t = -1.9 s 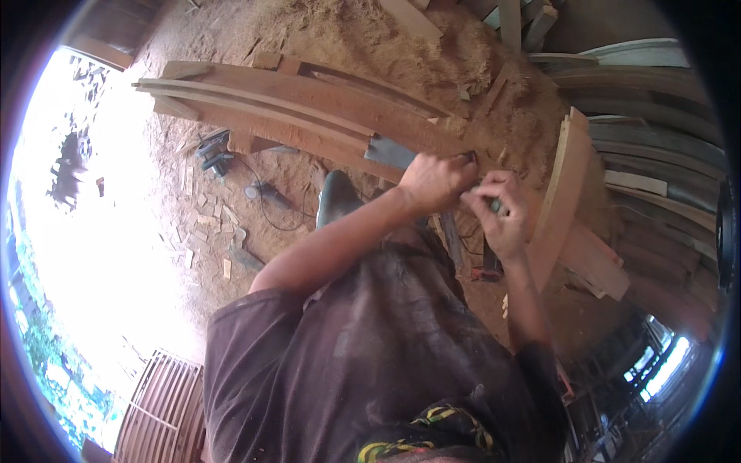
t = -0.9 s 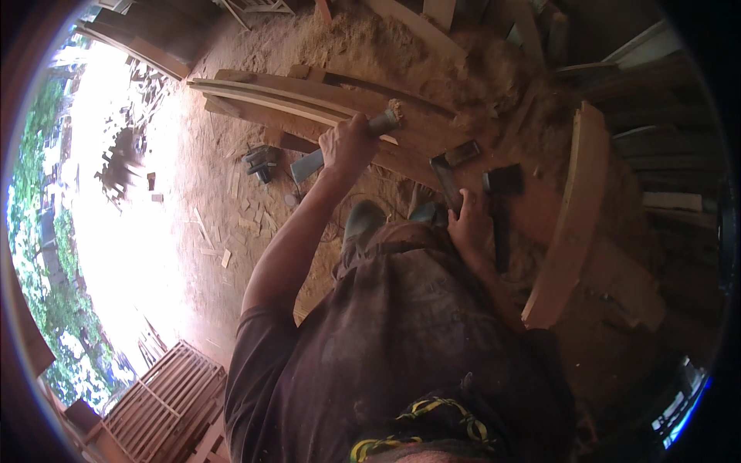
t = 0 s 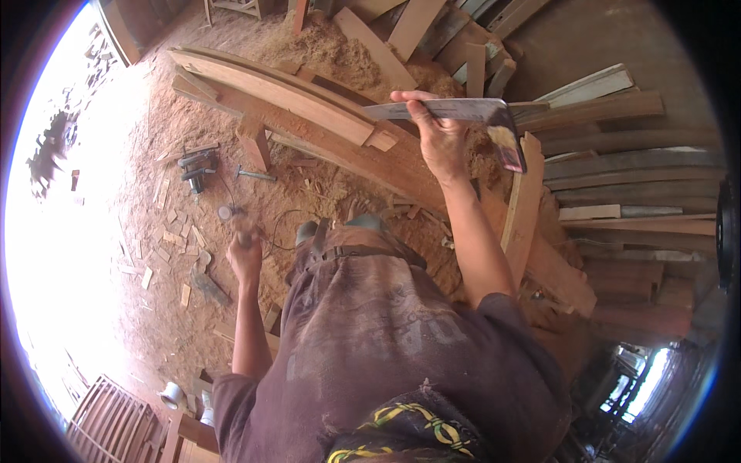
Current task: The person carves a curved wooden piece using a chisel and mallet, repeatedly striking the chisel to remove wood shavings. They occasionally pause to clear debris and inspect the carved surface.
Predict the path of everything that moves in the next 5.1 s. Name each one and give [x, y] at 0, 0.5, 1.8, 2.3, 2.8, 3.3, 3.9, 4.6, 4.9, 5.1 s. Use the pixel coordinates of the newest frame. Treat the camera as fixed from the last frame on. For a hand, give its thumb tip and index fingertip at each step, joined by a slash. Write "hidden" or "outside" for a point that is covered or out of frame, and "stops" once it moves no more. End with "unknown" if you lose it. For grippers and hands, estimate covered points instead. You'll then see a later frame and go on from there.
wide chisel with frayed wooden handle: [245, 241] [227, 275] [266, 285] [264, 294] [275, 299] [273, 303] [241, 268] [423, 202] [422, 178] [424, 163]
metal try square: [457, 111] [416, 63] [426, 62] [426, 65] [441, 61] [442, 59] [450, 199] [430, 160] stops
left hand: [254, 234]/[249, 232] [238, 259]/[237, 259] [273, 272]/[274, 271] [271, 281]/[271, 280] [281, 286]/[282, 286] [278, 290]/[279, 289] [252, 257]/[251, 257] [452, 221]/[457, 206] [451, 199]/[452, 184] [452, 197]/[453, 173]
right hand: [412, 101]/[403, 95] [373, 91]/[368, 90] [404, 68]/[400, 65] [407, 68]/[403, 65] [422, 60]/[420, 57] [420, 61]/[418, 58] [438, 195]/[445, 203] [468, 204]/[448, 209] [476, 185]/[474, 170] [453, 178]/[467, 152]

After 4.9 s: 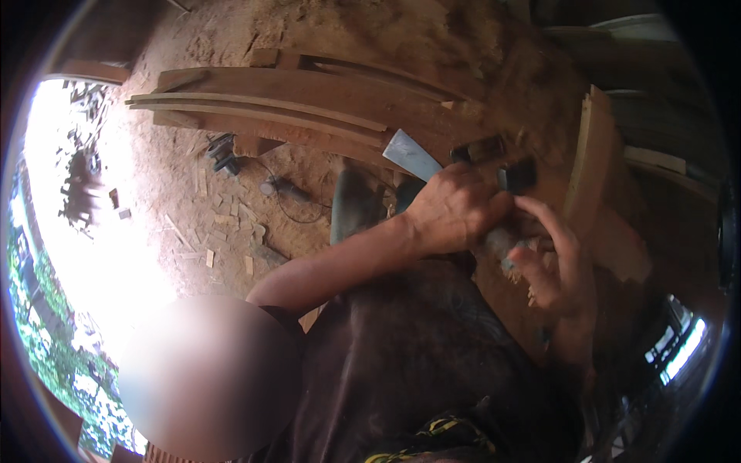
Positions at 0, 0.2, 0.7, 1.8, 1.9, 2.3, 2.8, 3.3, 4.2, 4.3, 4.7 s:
wide chisel with frayed wooden handle: [454, 197] [451, 192] [447, 173] [470, 174] [477, 187] [443, 168] [351, 170] [352, 175] [368, 179] [364, 180] [372, 124]
left hand: [489, 224]/[491, 207] [490, 226]/[492, 198] [488, 199]/[486, 169] [513, 208]/[517, 175] [513, 215]/[519, 185] [476, 199]/[477, 157] [316, 146]/[310, 117] [314, 144]/[309, 116] [326, 129]/[314, 104] [326, 130]/[314, 105] [316, 135]/[306, 111]
right hand: [509, 256]/[518, 203] [481, 241]/[506, 197] [459, 195]/[487, 167] [514, 206]/[527, 186] [513, 216]/[523, 192] [442, 177]/[429, 151] [301, 232]/[327, 242] [298, 246]/[321, 263] [333, 255]/[370, 266] [318, 257]/[359, 268] [413, 100]/[433, 141]

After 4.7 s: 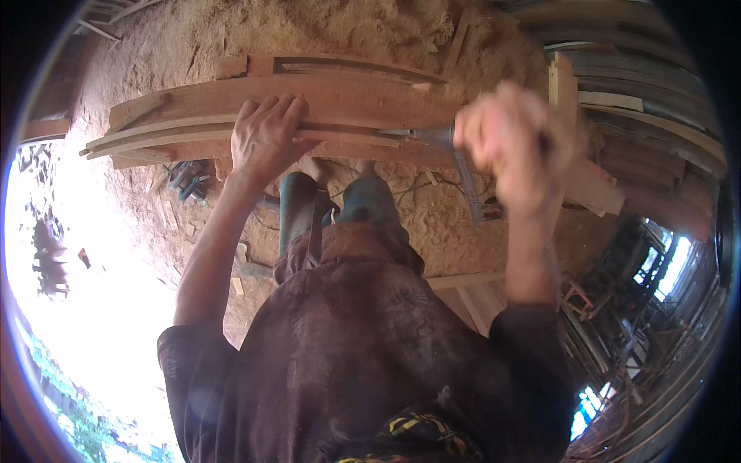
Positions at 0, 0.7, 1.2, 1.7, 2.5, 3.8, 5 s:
wide chisel with frayed wooden handle: [440, 135] [434, 134] [471, 160] [426, 182] [502, 171] [441, 108] [409, 172]
right hand: [487, 115]/[500, 151] [473, 118]/[485, 150] [580, 216]/[523, 145] [459, 266]/[444, 231] [630, 187]/[607, 138] [475, 53]/[486, 82] [396, 197]/[422, 197]

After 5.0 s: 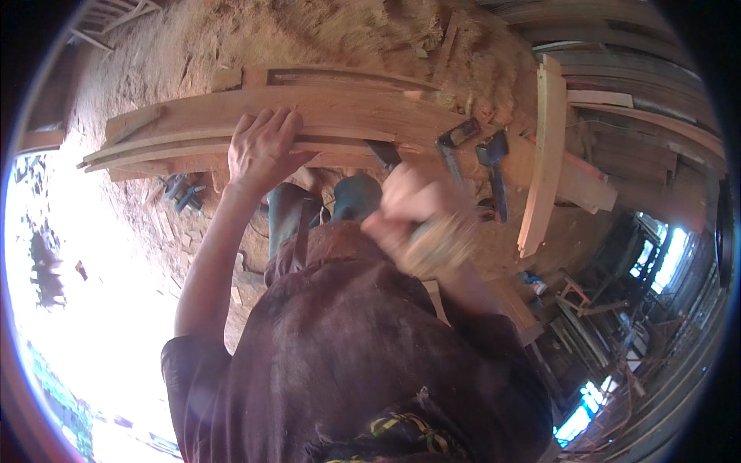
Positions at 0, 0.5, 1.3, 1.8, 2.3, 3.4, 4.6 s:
wide chisel with frayed wooden handle: [399, 185] [525, 186] [507, 183] [458, 168] [465, 153] [538, 169] [473, 90]
left hand: [308, 152]/[296, 126] [300, 149]/[286, 126] [308, 147]/[291, 123] [312, 146]/[295, 124] [303, 153]/[292, 127] [292, 143]/[271, 117] [284, 171]/[276, 170]
right hand: [388, 210]/[413, 208] [609, 195]/[584, 170] [578, 202]/[565, 139] [484, 150]/[491, 110] [500, 140]/[487, 144] [583, 164]/[557, 153] [433, 83]/[430, 74]

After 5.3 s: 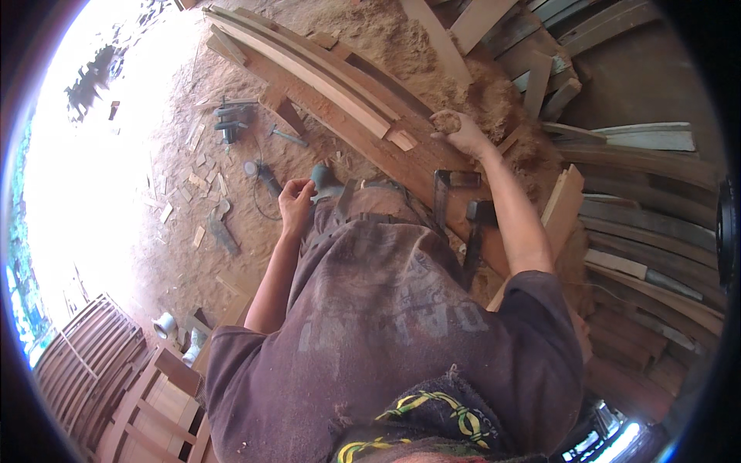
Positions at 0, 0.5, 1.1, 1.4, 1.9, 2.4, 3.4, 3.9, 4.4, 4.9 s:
metal try square: [441, 194] [441, 194] [443, 204] [439, 213] [502, 236] [475, 101] [424, 65] [421, 78] [438, 85] [441, 87]
left hand: [311, 181]/[309, 182] [312, 192]/[310, 191] [382, 154]/[384, 139] [376, 129]/[394, 124] [367, 130]/[393, 124] [297, 200]/[291, 171] [294, 223]/[287, 207] [297, 221]/[291, 206] [299, 220]/[293, 207] [300, 227]/[295, 214]
right hand: [428, 138]/[430, 121] [459, 154]/[475, 140] [429, 232]/[447, 220] [427, 229]/[429, 227] [468, 225]/[467, 217] [497, 187]/[501, 170] [428, 116]/[428, 105] [425, 116]/[424, 101] [442, 117]/[441, 110] [441, 83]/[440, 81]

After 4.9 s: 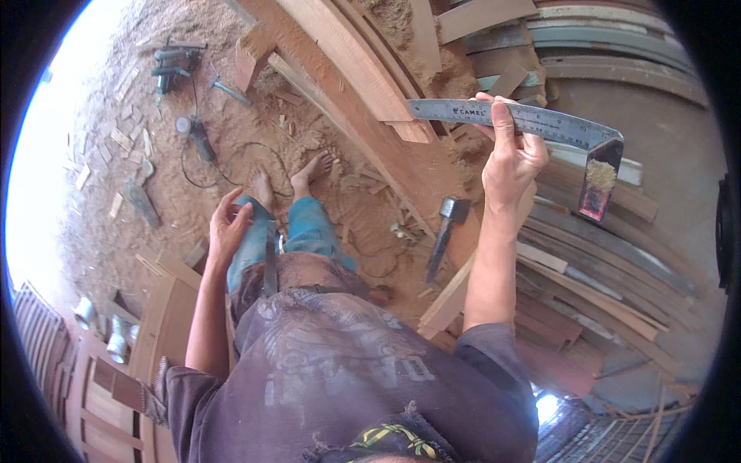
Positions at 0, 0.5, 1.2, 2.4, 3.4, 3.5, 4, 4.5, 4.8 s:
metal try square: [527, 120] [522, 106] [533, 108] [533, 104] [532, 105] [531, 104] [531, 104] [525, 107] [523, 142]
left hand: [248, 206]/[241, 188] [234, 218]/[229, 206] [223, 219]/[220, 210] [219, 219]/[218, 211] [220, 216]/[220, 208] [221, 216]/[220, 208] [225, 213]/[225, 206] [225, 212]/[223, 204] [234, 206]/[231, 197]
right hand: [499, 101]/[493, 95] [496, 94]/[492, 90] [512, 96]/[507, 94] [509, 94]/[505, 90] [508, 93]/[503, 91] [509, 93]/[503, 91] [508, 93]/[503, 93] [489, 99]/[485, 94] [478, 120]/[475, 110]

